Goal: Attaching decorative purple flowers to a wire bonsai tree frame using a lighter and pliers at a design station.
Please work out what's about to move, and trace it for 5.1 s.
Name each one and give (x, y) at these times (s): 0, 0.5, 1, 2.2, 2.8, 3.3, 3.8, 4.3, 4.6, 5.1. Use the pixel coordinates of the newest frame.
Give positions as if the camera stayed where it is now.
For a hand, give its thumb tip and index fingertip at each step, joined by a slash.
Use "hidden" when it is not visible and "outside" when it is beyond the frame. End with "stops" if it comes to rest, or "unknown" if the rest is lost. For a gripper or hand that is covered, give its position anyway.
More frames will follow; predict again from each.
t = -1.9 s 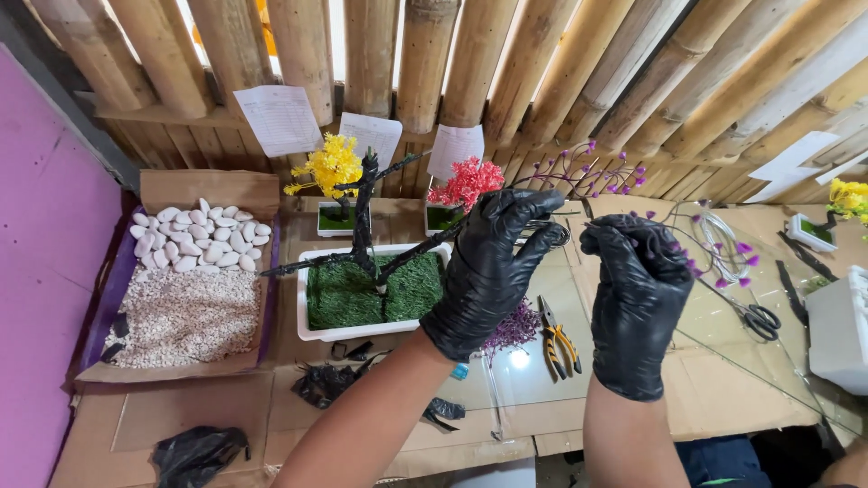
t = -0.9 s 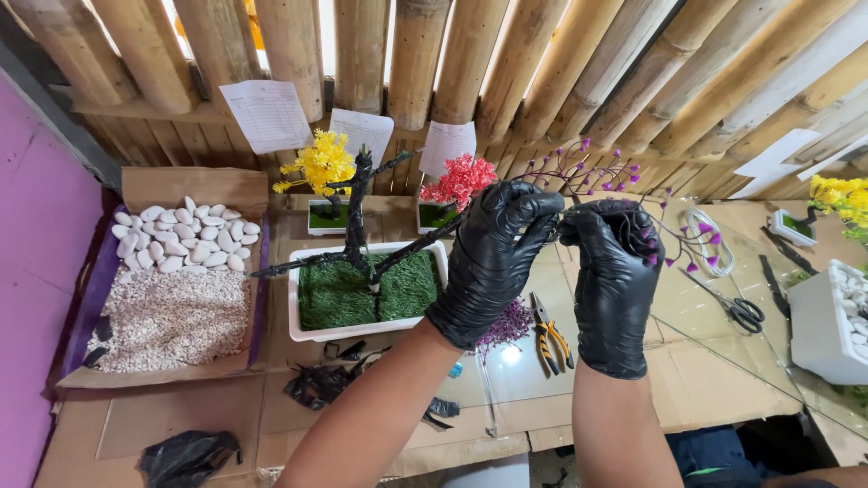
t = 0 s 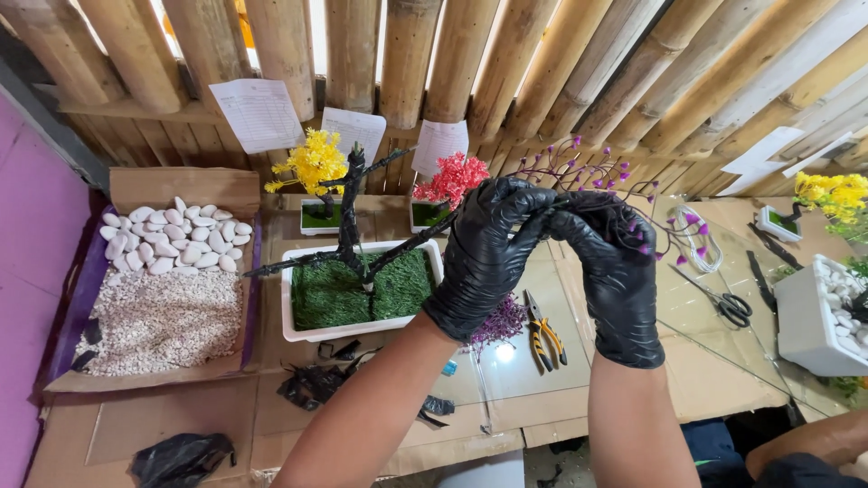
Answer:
purple flower sprig: (646, 228) (640, 210) (631, 234) (621, 224) (621, 225) (623, 218) stops
left hand: (554, 210)/(556, 194) (546, 205)/(555, 192) (547, 202)/(553, 193) (539, 209)/(544, 199) (543, 212)/(551, 199) (459, 252)/(461, 233) (457, 309)/(459, 298) (500, 289)/(500, 277) (508, 285)/(505, 257) (534, 277)/(534, 277)
right hand: (554, 205)/(565, 196) (552, 206)/(563, 197) (554, 200)/(562, 193) (553, 206)/(559, 196) (550, 205)/(560, 193) (615, 284)/(630, 253) (511, 311)/(513, 300) (499, 288)/(496, 282) (514, 271)/(511, 265) (544, 261)/(546, 250)

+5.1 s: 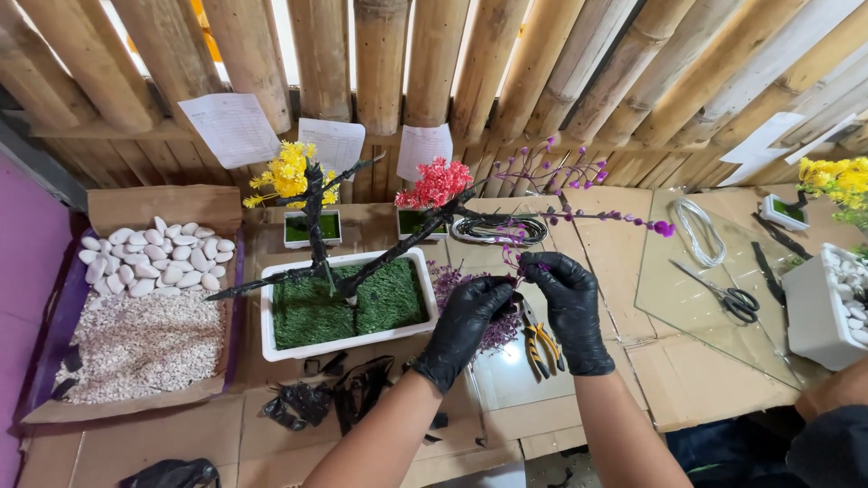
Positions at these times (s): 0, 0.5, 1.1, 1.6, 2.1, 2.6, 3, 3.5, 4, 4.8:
purple flower sprig: (519, 252) (552, 296) (622, 305) (558, 169) (623, 205) (504, 143) (486, 168) (495, 165) (479, 181) (478, 191)
left hand: (517, 284)/(518, 283) (519, 324)/(521, 313) (531, 318)/(531, 296) (511, 250)/(515, 232) (524, 214)/(518, 203) (483, 214)/(479, 197) stops
right hand: (526, 267)/(528, 255) (533, 326)/(527, 309) (551, 310)/(561, 293) (531, 283)/(553, 227) (536, 229)/(534, 202) (503, 194)/(502, 191) (477, 207)/(464, 201) (483, 203)/(480, 203) (477, 206)/(475, 206) (478, 211)/(478, 215)

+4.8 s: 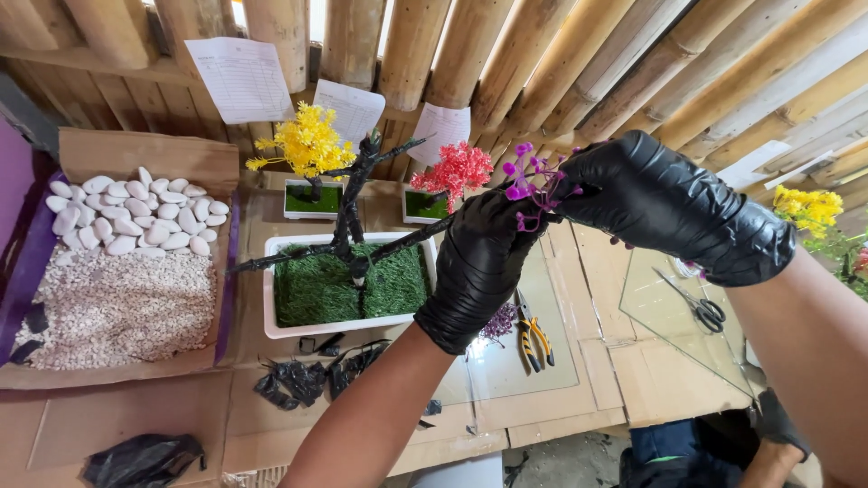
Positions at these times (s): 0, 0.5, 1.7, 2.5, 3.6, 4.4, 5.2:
purple flower sprig: (534, 186) (543, 160) (543, 143) stops
purple flower sprig: hidden hidden hidden hidden hidden (511, 286) (544, 258)
left hand: (541, 213)/(541, 200) (538, 216)/(544, 191) (455, 289)/(464, 267) (431, 299)/(431, 291) (478, 306)/(470, 282) (505, 283)/(502, 272) (510, 285)/(511, 278)
right hand: (547, 209)/(542, 212) (541, 209)/(531, 202) (516, 367)/(517, 348) (475, 305)/(482, 303) (484, 285)/(482, 281) (513, 281)/(512, 266) (566, 261)/(578, 240)

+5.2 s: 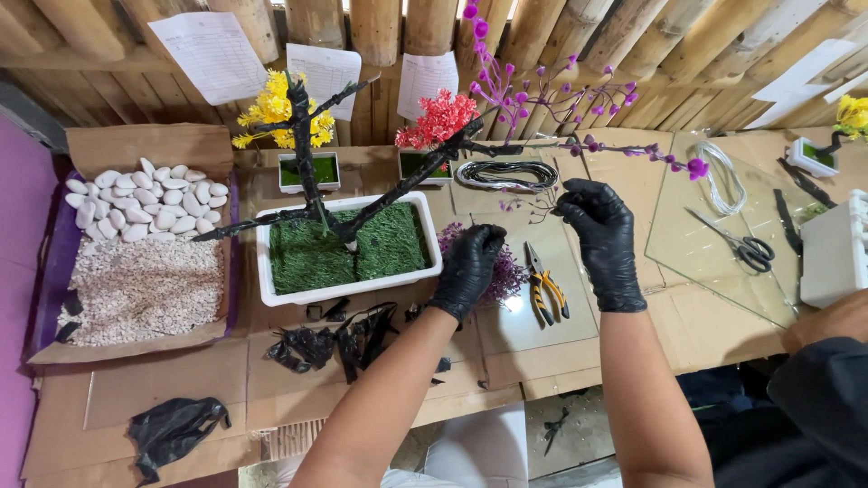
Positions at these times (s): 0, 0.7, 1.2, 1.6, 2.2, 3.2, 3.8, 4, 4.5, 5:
purple flower sprig: (532, 206) (514, 274) (808, 280) (564, 87) (540, 35) (542, 35) (557, 51) (558, 58) (563, 62) (521, 34)
left hand: (505, 240)/(507, 233) (506, 271)/(504, 257) (430, 200)/(434, 177) (434, 118)/(435, 120) (458, 100)/(459, 100) (472, 103)/(468, 106) (468, 121)/(465, 108) (470, 118)/(466, 108) (465, 123)/(462, 114) (463, 122)/(460, 112)
right hand: (556, 207)/(568, 181) (509, 273)/(520, 246) (721, 247)/(742, 262) (538, 111)/(542, 103) (510, 65)/(499, 58) (485, 100)/(489, 63) (521, 116)/(522, 77) (534, 121)/(532, 83) (539, 129)/(531, 99) (492, 110)/(474, 92)

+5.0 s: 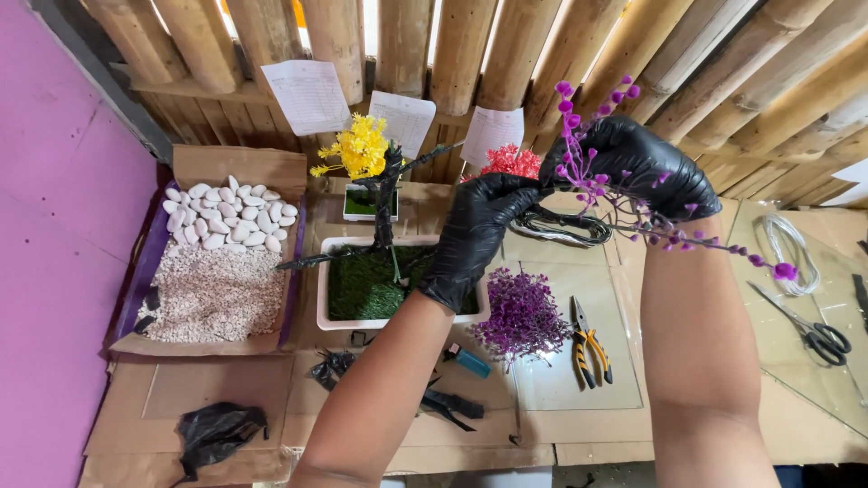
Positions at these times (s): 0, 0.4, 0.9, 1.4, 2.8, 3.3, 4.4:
purple flower sprig: hidden hidden hidden hidden (555, 327) (630, 280) (492, 294)
left hand: (545, 188)/(543, 178) (543, 188)/(541, 179) (529, 191)/(531, 181) (471, 305)/(469, 293) (554, 334)/(543, 316) (555, 329)/(551, 311) (527, 309)/(523, 297)
right hand: (570, 175)/(553, 155) (568, 163)/(560, 143) (659, 207)/(655, 167) (541, 349)/(542, 330) (571, 330)/(567, 331) (619, 313)/(610, 299) (521, 327)/(538, 286)

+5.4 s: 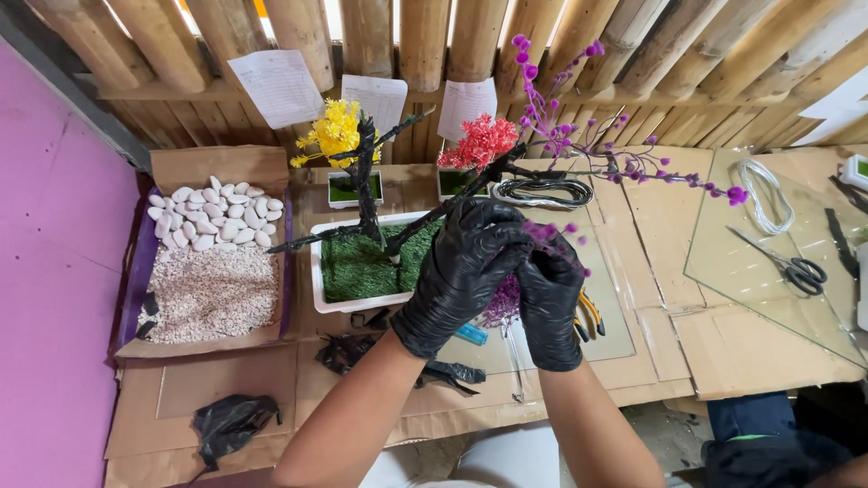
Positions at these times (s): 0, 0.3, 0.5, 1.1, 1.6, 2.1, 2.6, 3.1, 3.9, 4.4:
purple flower sprig: (551, 241) (588, 274) (612, 270) (581, 242) (583, 236) (581, 234) (582, 231) (573, 228) (562, 215) (550, 226)
left hand: (527, 246)/(529, 228) (536, 248)/(541, 231) (500, 190)/(507, 170) (509, 165)/(512, 155) (510, 165)/(512, 155) (509, 164)/(511, 158) (508, 163)/(508, 157) (509, 164)/(509, 159) (514, 164)/(515, 158) (515, 167)/(517, 163)
right hand: (515, 240)/(535, 227) (520, 249)/(542, 238) (529, 226)/(552, 221) (517, 201)/(531, 194) (511, 188)/(526, 190) (510, 185)/(524, 187) (510, 185)/(525, 188) (504, 182)/(519, 185) (502, 177)/(509, 178) (508, 187)/(522, 185)

